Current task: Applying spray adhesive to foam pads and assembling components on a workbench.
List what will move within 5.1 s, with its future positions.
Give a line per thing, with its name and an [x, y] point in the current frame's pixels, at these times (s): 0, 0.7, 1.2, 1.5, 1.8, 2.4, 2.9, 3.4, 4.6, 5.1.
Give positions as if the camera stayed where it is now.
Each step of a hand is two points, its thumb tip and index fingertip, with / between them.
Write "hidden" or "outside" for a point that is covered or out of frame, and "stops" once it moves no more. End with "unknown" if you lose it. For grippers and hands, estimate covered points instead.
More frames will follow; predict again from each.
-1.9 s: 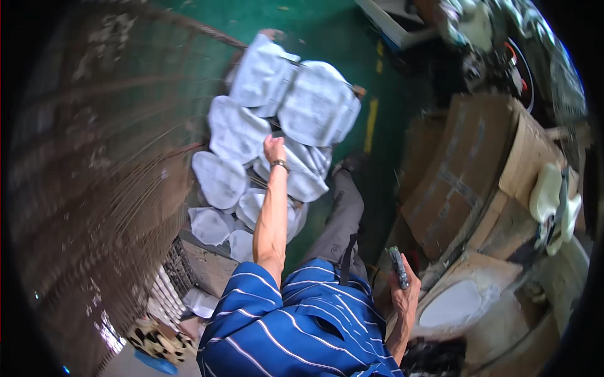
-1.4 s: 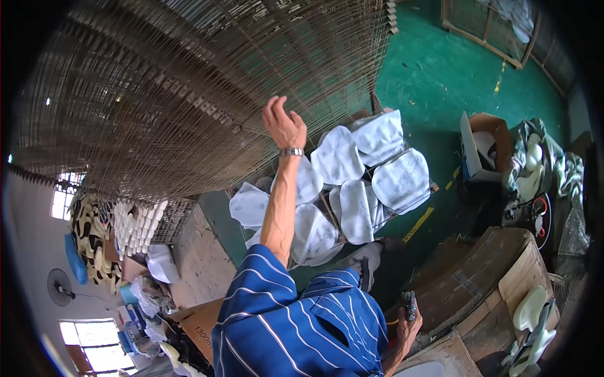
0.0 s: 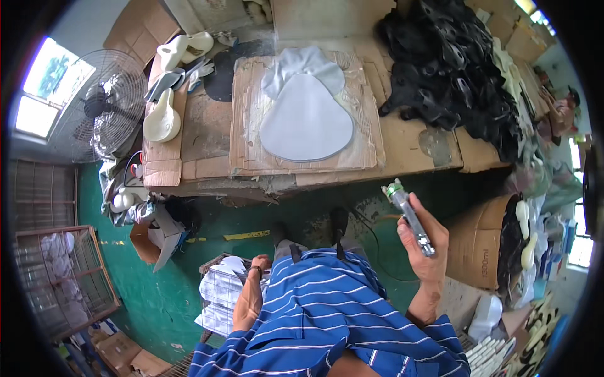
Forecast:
metal spray gun with green collar: [409, 217] [390, 228] [374, 230] [382, 192] [395, 200] [403, 220] [416, 218] [394, 239] [385, 206] [288, 231]
light grey saddle-shaped pad: [306, 123] [306, 123] [306, 123] [306, 123] [306, 123] [306, 123] [306, 123] [306, 123] [250, 97] [184, 269]
left hand: [266, 257]/[266, 251] [261, 247]/[259, 242] [262, 243]/[260, 237] [261, 240]/[260, 235] [260, 253]/[259, 249] [264, 237]/[264, 232] [264, 242]/[264, 237] [259, 201]/[261, 195] [220, 129]/[214, 110] [177, 288]/[168, 278]
right hand: [400, 228]/[409, 199] [385, 238]/[390, 206] [370, 244]/[372, 211] [373, 202]/[380, 170] [387, 206]/[395, 179] [396, 236]/[399, 199] [409, 230]/[417, 195] [396, 254]/[395, 212] [381, 218]/[375, 197] [293, 238]/[279, 226]

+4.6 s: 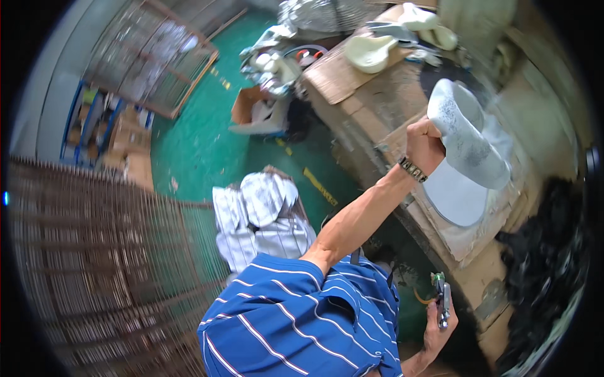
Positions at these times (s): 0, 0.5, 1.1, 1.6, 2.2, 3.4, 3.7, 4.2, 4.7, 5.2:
metal spray gun with green collar: [442, 300] [382, 240] [307, 192] [317, 199] [429, 266] [464, 315] [452, 295] [483, 280] [472, 301] [456, 307]
light grey saddle-shaped pad: [464, 137] [267, 161] [222, 186] [229, 198] stops
left hand: [433, 132]/[443, 116] [250, 167]/[252, 154] [207, 206]/[207, 198] [271, 220]/[269, 224] [318, 213]/[318, 214] [331, 212]/[331, 211] [339, 205]/[338, 204] [336, 206]/[335, 205] [343, 203]/[341, 201] [353, 205]/[351, 203]
right hand: [432, 304]/[445, 287] [380, 247]/[380, 228] [303, 198]/[308, 187] [316, 203]/[317, 191] [422, 274]/[438, 256] [453, 314]/[474, 305] [440, 301]/[467, 281] [474, 279]/[496, 268] [460, 301]/[485, 288] [444, 312]/[470, 296]

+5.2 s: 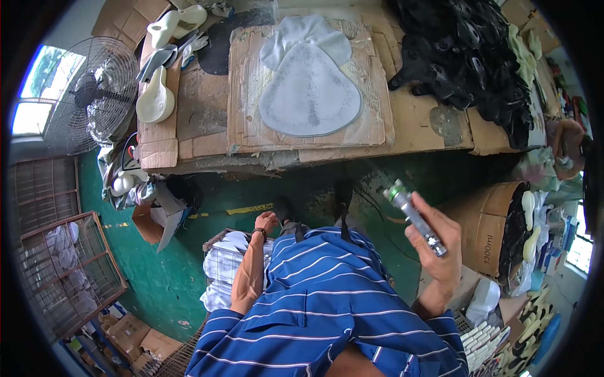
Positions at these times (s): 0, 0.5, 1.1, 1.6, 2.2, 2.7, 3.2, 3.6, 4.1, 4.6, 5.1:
metal spray gun with green collar: [415, 219] [411, 228] [422, 247] [432, 238] [426, 228] [362, 231] [260, 263] [270, 258] [462, 247] [509, 244] [515, 248]
light grey saddle-shaped pad: [310, 94] [310, 94] [310, 94] [310, 92] [276, 89] [196, 314] [248, 322] [266, 330] stops
left hand: [274, 212]/[273, 211] [269, 146]/[265, 140] [270, 128]/[263, 121] [269, 118]/[265, 115] [244, 108]/[246, 91] [215, 306]/[201, 296] [277, 330]/[276, 323] [262, 245]/[262, 242] [280, 253]/[284, 253] [284, 249]/[283, 244] [289, 251]/[286, 247]
right hand: [409, 233]/[416, 196] [406, 243]/[416, 208] [413, 262]/[425, 224] [421, 250]/[434, 216] [416, 236]/[425, 205] [367, 243]/[344, 216] [266, 273]/[251, 253] [274, 272]/[260, 245] [452, 261]/[461, 219] [498, 260]/[514, 220] [505, 262]/[521, 223]

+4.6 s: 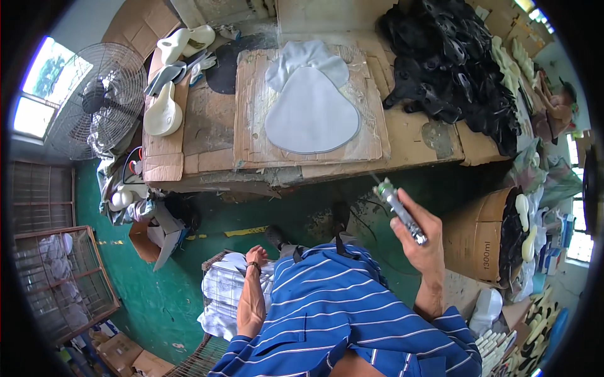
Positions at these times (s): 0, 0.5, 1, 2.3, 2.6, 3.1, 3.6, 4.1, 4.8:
metal spray gun with green collar: [401, 211] [408, 215] [396, 217] [420, 207] [432, 213] [419, 231] [424, 225] [359, 206] [294, 203]
light grey saddle-shaped pad: [311, 114] [311, 114] [311, 114] [311, 114] [311, 114] [311, 114] [316, 106] [202, 177] [280, 356]
left hand: [259, 244]/[260, 241] [263, 246]/[262, 244] [262, 239]/[262, 237] [267, 235]/[267, 233] [269, 221]/[269, 217] [274, 146]/[267, 141] [277, 121]/[279, 121] [203, 204]/[194, 180] [297, 361]/[292, 361]
right hand: [394, 224]/[401, 192] [404, 228]/[407, 194] [393, 233]/[390, 195] [416, 223]/[417, 184] [429, 226]/[432, 192] [414, 243]/[419, 207] [416, 233]/[423, 208] [361, 215]/[355, 197] [303, 208]/[292, 204]

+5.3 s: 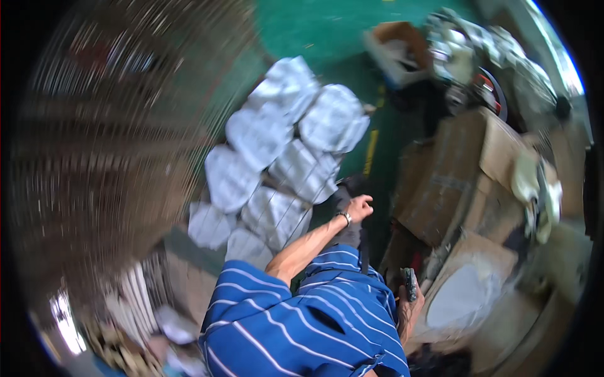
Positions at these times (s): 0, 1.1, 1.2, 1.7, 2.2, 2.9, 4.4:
metal spray gun with green collar: [409, 284] outside [415, 376] [411, 375] [432, 374] [426, 376] outside
light grey saddle-shaped pad: [455, 296] [455, 296] [455, 296] [455, 296] [455, 296] [455, 296] [463, 279]
left hand: [368, 208]/[367, 198] [382, 196]/[382, 192] [382, 197]/[381, 192] [369, 192]/[367, 188] [377, 197]/[374, 192] [383, 203]/[381, 198] [456, 244]/[463, 239]
right hand: [404, 285]/[411, 274] [414, 373]/[427, 376] [411, 373]/[424, 374] [404, 373]/[424, 373] [430, 369]/[442, 373] [423, 375]/[437, 375] outside

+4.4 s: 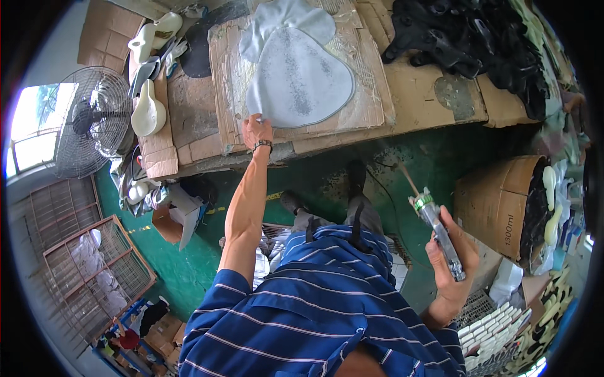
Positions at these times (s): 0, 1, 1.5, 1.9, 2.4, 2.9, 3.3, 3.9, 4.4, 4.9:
metal spray gun with green collar: [439, 234] [398, 171] [334, 218] [313, 271] [288, 305] outside hidden [478, 286] [482, 271] [487, 271]
light grey saddle-shaped pad: [299, 83] [210, 148] [301, 272] [363, 311] [391, 294] [391, 294] hidden hidden hidden hidden
left hand: [266, 122]/[258, 116] [210, 185]/[201, 168] [310, 305]/[300, 302] [372, 337]/[370, 339] [350, 298]/[355, 296] [291, 269]/[285, 263] [294, 253]/[291, 247] [273, 217]/[272, 214] [296, 228]/[294, 225] [293, 220]/[291, 216]
right hand: [429, 247]/[442, 210] [403, 186]/[392, 158] [343, 229]/[321, 214] [322, 275]/[304, 269] [297, 309]/[294, 301] outside unknown

